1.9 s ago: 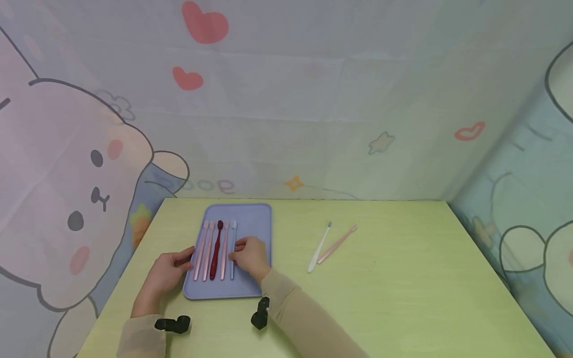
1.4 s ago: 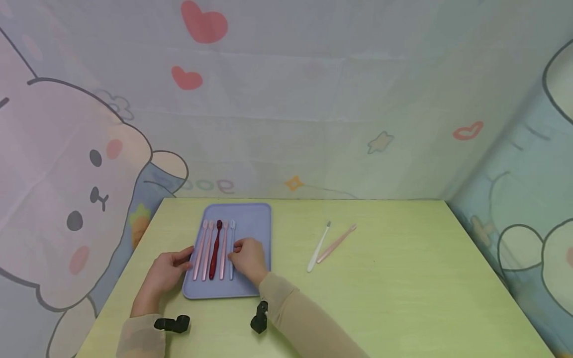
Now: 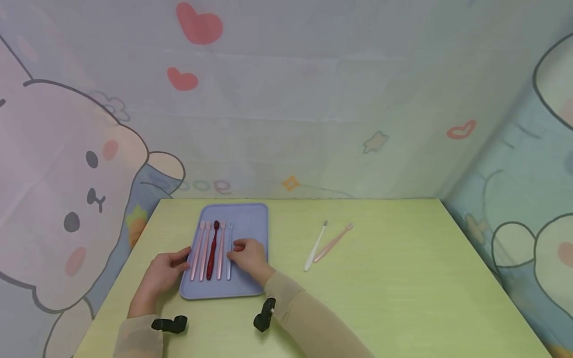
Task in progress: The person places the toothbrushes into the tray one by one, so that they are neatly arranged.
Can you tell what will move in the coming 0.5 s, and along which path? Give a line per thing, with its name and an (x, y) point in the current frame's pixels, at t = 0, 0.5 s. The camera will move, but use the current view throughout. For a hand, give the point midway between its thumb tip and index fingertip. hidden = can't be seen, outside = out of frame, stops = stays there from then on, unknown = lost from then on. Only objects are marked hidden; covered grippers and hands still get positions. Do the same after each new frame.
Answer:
right hand: (233, 245) (247, 237)

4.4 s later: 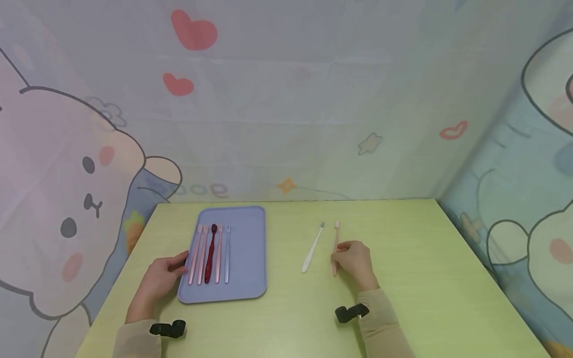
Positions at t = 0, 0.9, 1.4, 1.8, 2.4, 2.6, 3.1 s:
pink toothbrush: (336, 249) (337, 248) (336, 246) (315, 245) (272, 251) (261, 252) (246, 251)
right hand: (331, 249) (331, 246) (331, 244) (312, 240) (270, 248) (260, 249) (246, 250)

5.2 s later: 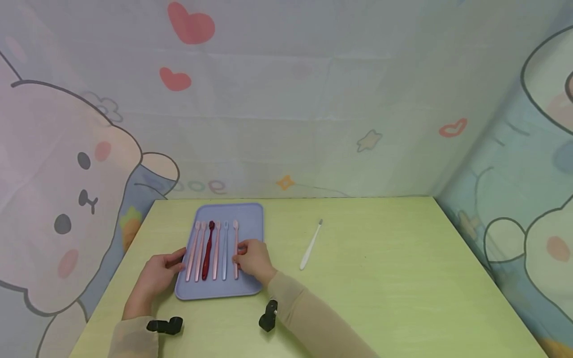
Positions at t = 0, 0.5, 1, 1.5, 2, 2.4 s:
right hand: (237, 249) (237, 250) (236, 249) (236, 248) (240, 245) (255, 238)

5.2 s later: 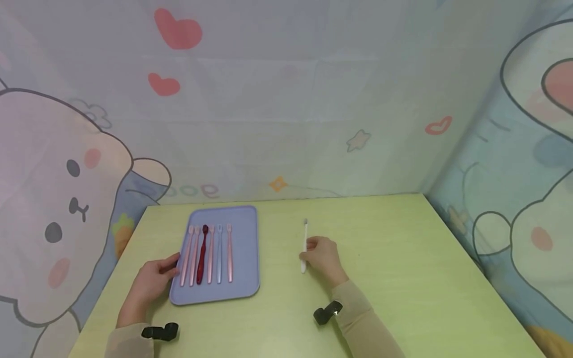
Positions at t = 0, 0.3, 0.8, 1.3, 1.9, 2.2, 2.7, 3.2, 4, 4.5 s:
white toothbrush: (304, 246) (304, 245) (303, 247) (303, 246) (304, 245) (304, 244) (304, 244) (303, 242) (270, 243) (246, 248)
right hand: (301, 245) (300, 246) (300, 247) (300, 247) (300, 247) (300, 247) (301, 246) (300, 244) (270, 245) (247, 249)

